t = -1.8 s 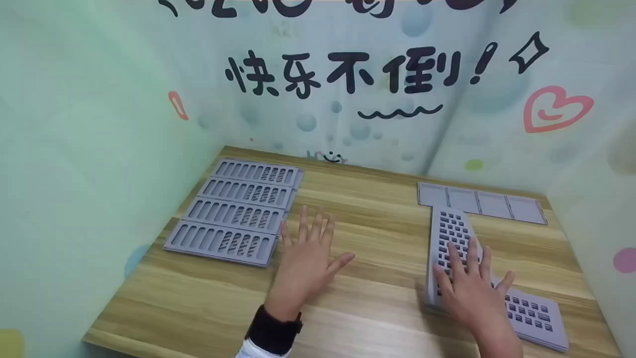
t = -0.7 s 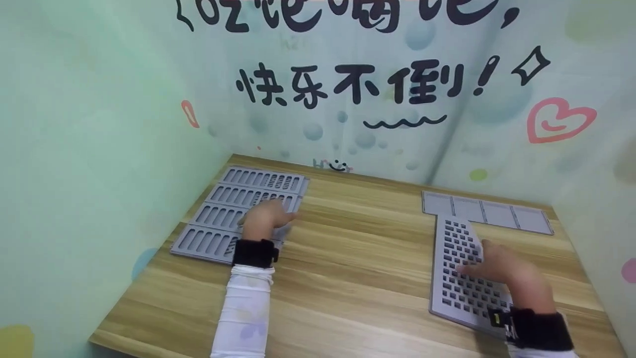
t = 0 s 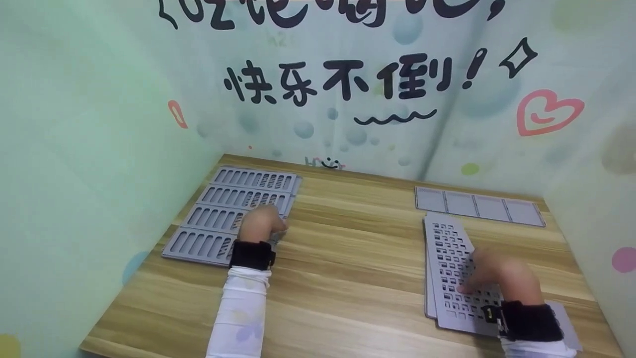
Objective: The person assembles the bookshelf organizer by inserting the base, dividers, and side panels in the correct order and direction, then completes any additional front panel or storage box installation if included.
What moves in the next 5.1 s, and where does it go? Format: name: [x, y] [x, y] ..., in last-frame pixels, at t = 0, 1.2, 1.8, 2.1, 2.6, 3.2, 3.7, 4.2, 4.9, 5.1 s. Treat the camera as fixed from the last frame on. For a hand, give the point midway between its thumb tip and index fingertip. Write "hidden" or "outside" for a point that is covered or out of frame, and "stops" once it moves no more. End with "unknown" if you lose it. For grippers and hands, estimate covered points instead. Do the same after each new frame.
gray slotted base panel: [233, 213] [243, 215] [277, 198] [319, 212] [350, 236] [339, 236] [342, 242] [346, 245] [351, 247] [354, 248]
gray L-shaped lattice divider: [459, 275] [469, 275] [473, 273] [472, 272] [473, 272] [477, 264] [484, 225] [479, 229] [476, 180] [465, 175]
left hand: [278, 221] [287, 210] [319, 203] [364, 220] [392, 244] [381, 247] [380, 283] [389, 300] [396, 299] [401, 299]
right hand: [466, 274] [478, 256] [486, 252] [487, 252] [489, 252] [495, 238] [499, 212] [494, 217] [492, 171] [481, 167]

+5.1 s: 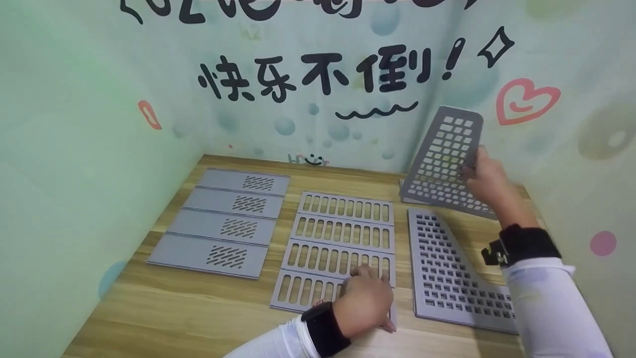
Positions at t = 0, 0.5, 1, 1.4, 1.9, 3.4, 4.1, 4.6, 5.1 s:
gray L-shaped lattice divider: [447, 167] [434, 172] [423, 171] [407, 169] [393, 165] [383, 165] [375, 165] stops
right hand: [463, 158] [451, 163] [446, 159] [424, 158] [409, 155] [417, 178] [406, 176] stops

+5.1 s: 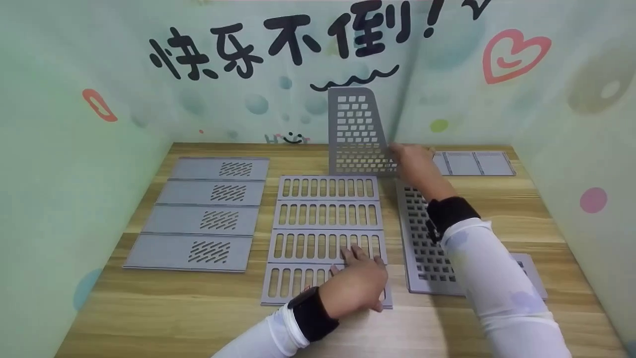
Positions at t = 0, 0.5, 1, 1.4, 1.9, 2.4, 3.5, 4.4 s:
gray L-shaped lattice divider: [359, 140] [359, 137] [346, 137] [332, 138] [310, 137] [304, 138] stops
gray L-shaped lattice divider: [426, 250] [426, 250] [426, 250] [426, 250] [426, 250] [426, 250] [430, 248] [438, 178]
right hand: [391, 150] [411, 151] [401, 153] [387, 152] [369, 155] [365, 156] [430, 214] [451, 146]

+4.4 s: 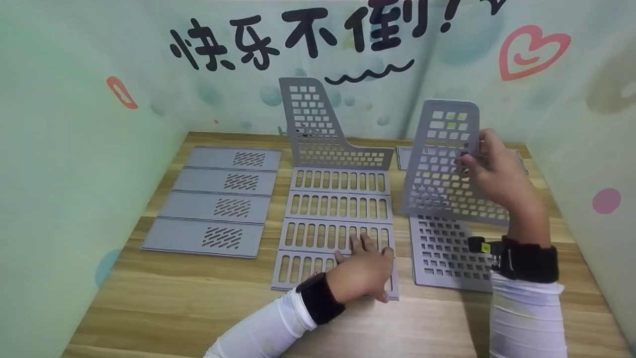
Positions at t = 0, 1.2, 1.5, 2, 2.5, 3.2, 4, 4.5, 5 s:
gray L-shaped lattice divider: [448, 171] [420, 162] [416, 161] [415, 160] [413, 161] [401, 163] [381, 161] [341, 161] [321, 159]
right hand: [464, 142] [436, 138] [432, 136] [429, 149] [425, 150] [431, 169] [431, 177] [394, 174] [382, 174]

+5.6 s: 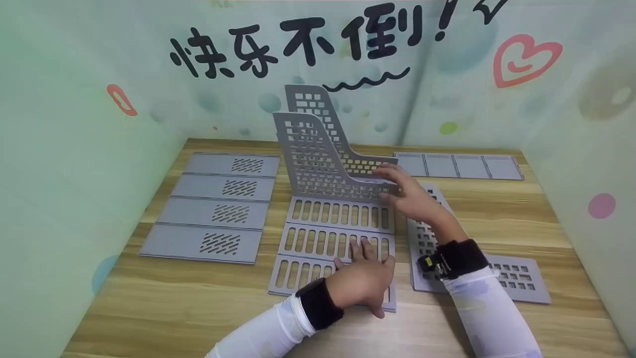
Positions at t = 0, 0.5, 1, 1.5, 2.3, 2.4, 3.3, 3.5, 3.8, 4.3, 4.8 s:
gray L-shaped lattice divider: [422, 247] [434, 247] [444, 237] [446, 182] [424, 184] [413, 184] [394, 184] [394, 181] [365, 187] [333, 184] [313, 179]
left hand: [388, 278] [389, 269] [387, 263] [388, 263] unknown
right hand: [377, 178] [425, 195] [441, 204] [454, 157] [432, 166] [424, 167] [444, 200] [443, 200] [417, 202] [387, 197] [367, 195]

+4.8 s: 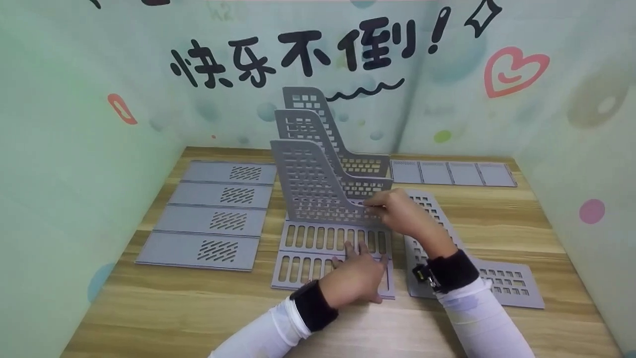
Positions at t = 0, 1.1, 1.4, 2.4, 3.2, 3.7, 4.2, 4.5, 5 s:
gray slotted base panel: [335, 230] [336, 230] [337, 223] [336, 215] [336, 215] [336, 215] [332, 216] stops
gray L-shaped lattice divider: [309, 189] [306, 173] stops
gray L-shaped lattice divider: [419, 256] [419, 256] [427, 254] [445, 201] [426, 202] [405, 207] [378, 201] stops
left hand: [384, 272] [383, 268] [380, 257] [369, 261] stops
right hand: [364, 203] [410, 201] [422, 221] [451, 160] [437, 169] [413, 183] [398, 202] [441, 215] [446, 220]

